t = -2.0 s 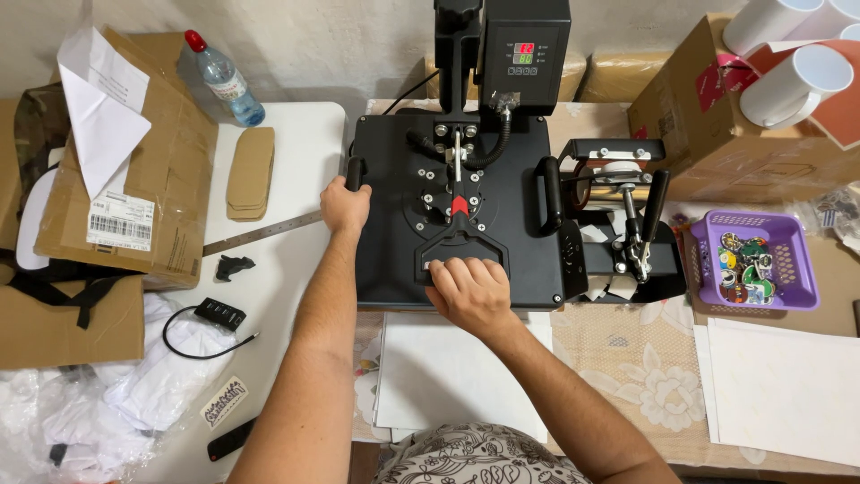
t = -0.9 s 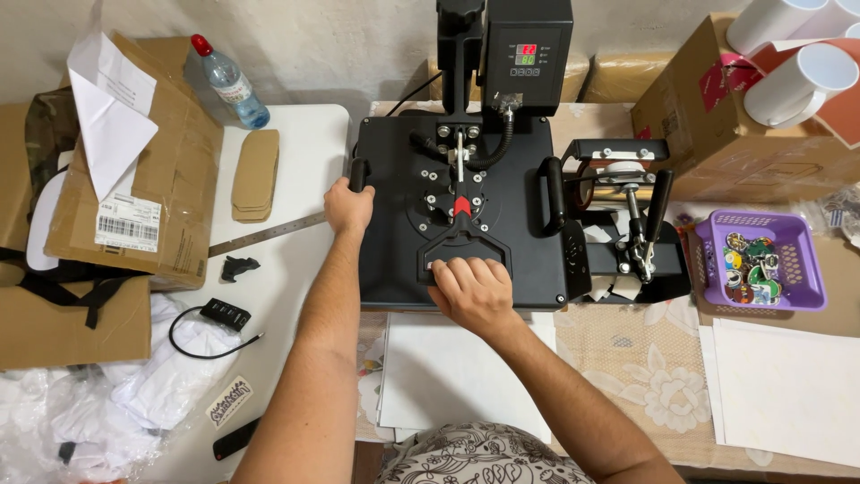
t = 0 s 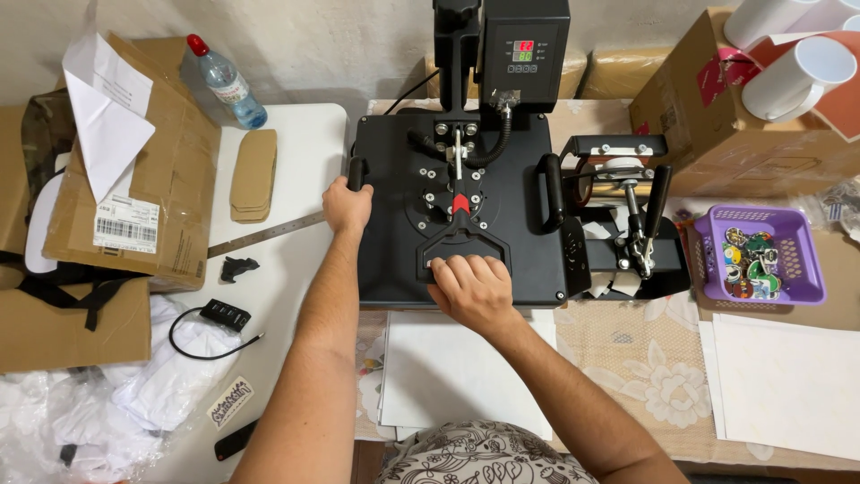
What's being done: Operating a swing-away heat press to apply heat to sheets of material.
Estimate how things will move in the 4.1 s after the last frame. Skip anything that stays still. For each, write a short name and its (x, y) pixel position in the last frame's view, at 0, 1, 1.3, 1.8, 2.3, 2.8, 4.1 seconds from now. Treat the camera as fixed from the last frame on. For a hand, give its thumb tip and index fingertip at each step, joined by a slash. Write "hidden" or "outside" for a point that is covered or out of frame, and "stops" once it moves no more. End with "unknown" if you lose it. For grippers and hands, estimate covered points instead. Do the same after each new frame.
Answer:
left hand: (367, 192)/(357, 190) (367, 193)/(358, 191) (366, 192)/(357, 192) (368, 187)/(352, 184) (438, 227)/(429, 227) (483, 226)/(456, 232) (373, 179)/(345, 169)
right hand: (433, 279)/(442, 265) (431, 277)/(441, 264) (431, 275)/(441, 263) (432, 279)/(440, 262) (432, 282)/(442, 269) (434, 281)/(453, 282) (434, 284)/(442, 264)

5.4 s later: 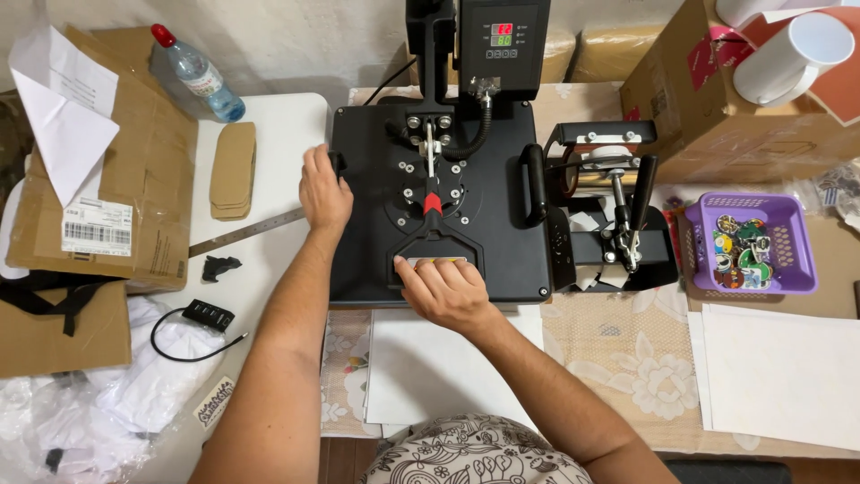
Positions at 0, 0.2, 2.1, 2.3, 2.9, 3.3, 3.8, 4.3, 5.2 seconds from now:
black swing-away heat press head with lever: (438, 199) (438, 199) (440, 188) (450, 185) (439, 192) (429, 189) (448, 191) (458, 188) (430, 181)
left hand: (339, 181)/(325, 148) (338, 182)/(327, 148) (320, 171)/(303, 193) (329, 178)/(322, 155) (349, 177)/(331, 156) (351, 176)/(333, 156) (350, 172)/(337, 153) (347, 172)/(334, 156) (350, 168)/(328, 145)
right hand: (407, 281)/(404, 260) (407, 281)/(403, 258) (420, 274)/(418, 263) (419, 274)/(414, 256) (397, 288)/(412, 257) (407, 278)/(430, 255) (412, 278)/(420, 254) (419, 272)/(423, 253) (397, 280)/(410, 252)

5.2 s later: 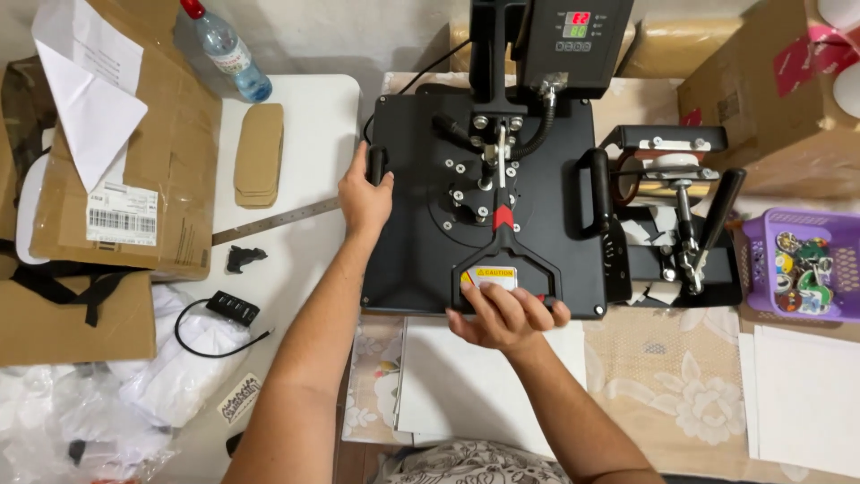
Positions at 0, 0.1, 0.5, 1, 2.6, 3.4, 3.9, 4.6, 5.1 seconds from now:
black swing-away heat press head with lever: (484, 199) (481, 197) (474, 191) (475, 198) (491, 201) (456, 199) (374, 133) (355, 96) (361, 116)
left hand: (388, 174)/(365, 148) (387, 173)/(366, 146) (387, 177)/(367, 146) (386, 177)/(365, 144) (383, 173)/(365, 139) (433, 179)/(426, 185) (449, 208)/(441, 187) (337, 159)/(358, 158) (372, 212)/(360, 215)
right hand: (453, 317)/(468, 286) (447, 318)/(464, 286) (459, 321)/(484, 295) (479, 132)/(577, 27) (586, 26)/outside (553, 198)/(594, 194) (409, 216)/(417, 190) (527, 212)/(518, 212) (599, 210)/(605, 210)

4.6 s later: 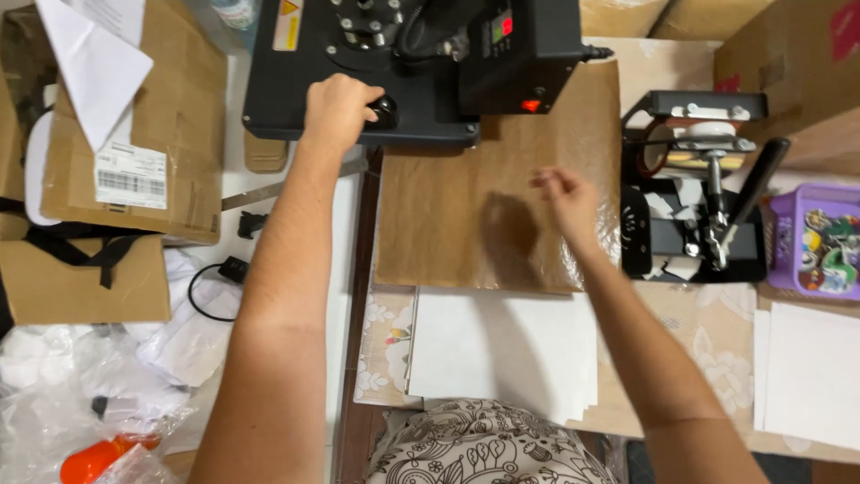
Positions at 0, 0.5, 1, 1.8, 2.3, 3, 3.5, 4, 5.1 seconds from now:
black swing-away heat press head with lever: (365, 47) (373, 74) stops
brown teflon sheet: (497, 188) (498, 189) (503, 188) (502, 202) (651, 272) (763, 303) (709, 295) (723, 280) (723, 280)
white paper sheet: hidden hidden hidden hidden (505, 179) (505, 179) (505, 179) (505, 179) (438, 190)
left hand: (347, 117)/(369, 117) (382, 176)/(370, 179) (387, 168)/(377, 169) (372, 172)/(369, 174) (413, 253)/(412, 251) (556, 373)/(557, 372) (496, 349)/(500, 351) (479, 316)/(482, 314) (369, 210)/(376, 219)
right hand: (545, 176)/(535, 176) (619, 176)/(625, 177) (618, 169)/(619, 171) (643, 169)/(639, 168) outside (758, 207)/(755, 213) (699, 193)/(717, 174) (640, 234)/(638, 222) (529, 161)/(518, 177)

